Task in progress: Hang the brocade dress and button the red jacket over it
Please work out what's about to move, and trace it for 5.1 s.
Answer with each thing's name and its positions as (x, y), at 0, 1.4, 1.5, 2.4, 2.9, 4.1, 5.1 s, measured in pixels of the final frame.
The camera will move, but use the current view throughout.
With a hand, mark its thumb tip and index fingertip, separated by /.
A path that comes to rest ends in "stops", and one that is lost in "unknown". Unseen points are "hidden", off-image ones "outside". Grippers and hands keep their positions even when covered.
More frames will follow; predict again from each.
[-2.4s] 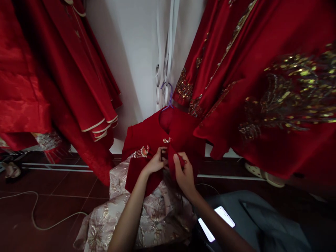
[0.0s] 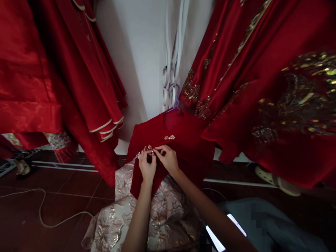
left hand: (153, 155)/(153, 154) (158, 174)/(157, 166) (158, 171)/(157, 163) (156, 168)/(158, 165) (156, 167)/(156, 166) (154, 168)/(153, 164) (157, 169)/(155, 167)
right hand: (156, 151)/(155, 150) (176, 172)/(174, 166) (171, 174)/(172, 168) (166, 163)/(164, 160) (163, 165)/(163, 161) stops

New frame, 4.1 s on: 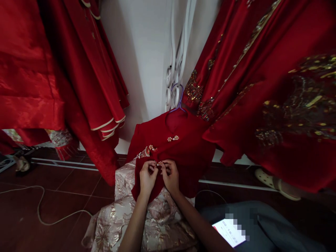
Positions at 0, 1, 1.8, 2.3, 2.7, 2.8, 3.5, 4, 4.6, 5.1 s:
red jacket with jeweled clasps: (171, 150) (171, 150) (172, 148) (173, 148) (173, 149) (173, 148) (175, 149) (177, 149) (178, 147) (173, 130)
left hand: (156, 168)/(155, 163) (159, 169)/(157, 167) (158, 171)/(159, 169) (156, 149)/(158, 147) (156, 149)/(157, 147) (156, 150)/(157, 147) (178, 140)/(177, 138) (181, 140)/(179, 141) (170, 137)/(167, 137) (136, 126)/(137, 119)
right hand: (165, 166)/(164, 164) (166, 167)/(165, 164) (164, 170)/(164, 165) (168, 172)/(169, 167) (168, 171)/(169, 166) (168, 171)/(169, 166) (169, 171)/(169, 167) (170, 171)/(169, 167) (185, 139)/(184, 135) (193, 123)/(201, 129)

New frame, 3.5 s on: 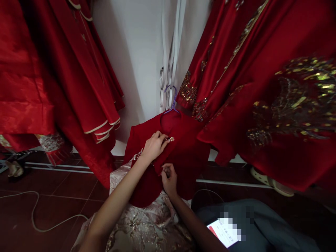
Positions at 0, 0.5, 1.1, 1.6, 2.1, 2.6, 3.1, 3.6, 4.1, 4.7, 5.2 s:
red jacket with jeweled clasps: (166, 152) (167, 152) (165, 151) (160, 134) (130, 165) (132, 174) stops
pale pink and gold brocade dress: (150, 216) (150, 216) (150, 216) (150, 216) (160, 199) (165, 197) (164, 199) (162, 202) (162, 203) (164, 200) (165, 198)
left hand: (171, 142)/(170, 139) (174, 142)/(173, 143) (163, 139)/(161, 139) (130, 128)/(130, 121) (121, 154)/(120, 155) (146, 128)/(146, 124) (133, 139)/(133, 143) (157, 141)/(160, 141) (169, 154)/(171, 155) (176, 156)/(179, 155) (137, 136)/(136, 139)
right hand: (163, 173)/(163, 169) (164, 173)/(164, 169) (177, 141)/(176, 136) (187, 124)/(195, 129) (207, 132)/(205, 134) (208, 130)/(205, 129) (218, 138)/(216, 133) (207, 167)/(203, 162) (233, 139)/(231, 137) (218, 125)/(214, 124) (208, 122)/(208, 124)

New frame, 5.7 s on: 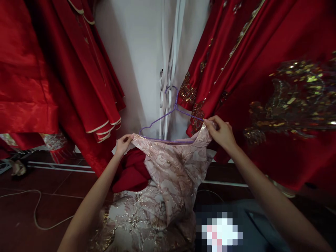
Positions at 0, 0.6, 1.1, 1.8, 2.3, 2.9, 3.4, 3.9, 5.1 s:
red jacket with jeweled clasps: (132, 172) (131, 171) (138, 163) (143, 160) (149, 160) (145, 161) (148, 157) (148, 152) (161, 149)
pale pink and gold brocade dress: (164, 195) (164, 196) (163, 195) (165, 197) (153, 210) stops
left hand: (134, 137)/(133, 137) (131, 159)/(134, 140) (138, 123)/(138, 124) (150, 120)/(148, 119) (155, 119)/(153, 124) (153, 120)/(155, 123) (154, 122)/(152, 126) (152, 123)/(150, 127) (165, 142)/(165, 138)
right hand: (206, 122)/(206, 124) (203, 124)/(203, 127) (204, 125)/(203, 128) (203, 127)/(204, 130) (187, 126)/(192, 133) (172, 142)/(171, 140) (206, 121)/(203, 118) (218, 133)/(223, 130) (174, 138)/(173, 138)

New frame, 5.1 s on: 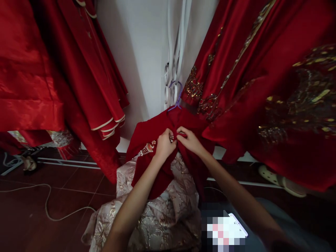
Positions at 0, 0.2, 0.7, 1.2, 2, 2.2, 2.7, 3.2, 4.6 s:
left hand: (171, 139)/(171, 136) (174, 143)/(175, 137) (171, 144)/(166, 140) (171, 145)/(170, 143) (175, 145)/(177, 143) (176, 144)/(178, 145) (171, 160)/(170, 150) (167, 153)/(169, 149) (154, 154)/(149, 150)
right hand: (181, 136)/(180, 135) (178, 139)/(176, 136) (176, 143)/(174, 139) (177, 142)/(175, 138) (178, 143)/(177, 135) (178, 143)/(176, 135) (182, 168)/(186, 152) (180, 161)/(179, 157) (165, 157)/(166, 154)

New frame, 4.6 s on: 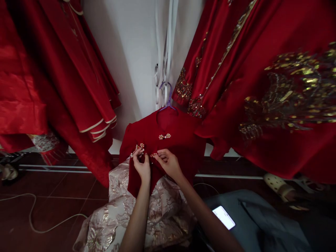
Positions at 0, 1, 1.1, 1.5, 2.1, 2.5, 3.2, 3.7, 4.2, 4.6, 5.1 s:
left hand: (146, 154)/(141, 150) (144, 152)/(143, 149) (145, 152)/(143, 149) (148, 164)/(146, 160) (153, 168)/(153, 163) (152, 165)/(151, 163) (153, 167)/(152, 164) (150, 168)/(148, 162) (154, 166)/(151, 164) (152, 167)/(152, 163) (154, 167)/(154, 164)
right hand: (156, 156)/(157, 154) (149, 149)/(149, 148) (149, 149)/(149, 147) (163, 155)/(159, 154) (166, 172)/(165, 169) (161, 156)/(162, 153) (157, 163)/(156, 161) (160, 163)/(159, 160) (157, 164)/(158, 161) (157, 164)/(158, 162) (160, 163)/(159, 160)

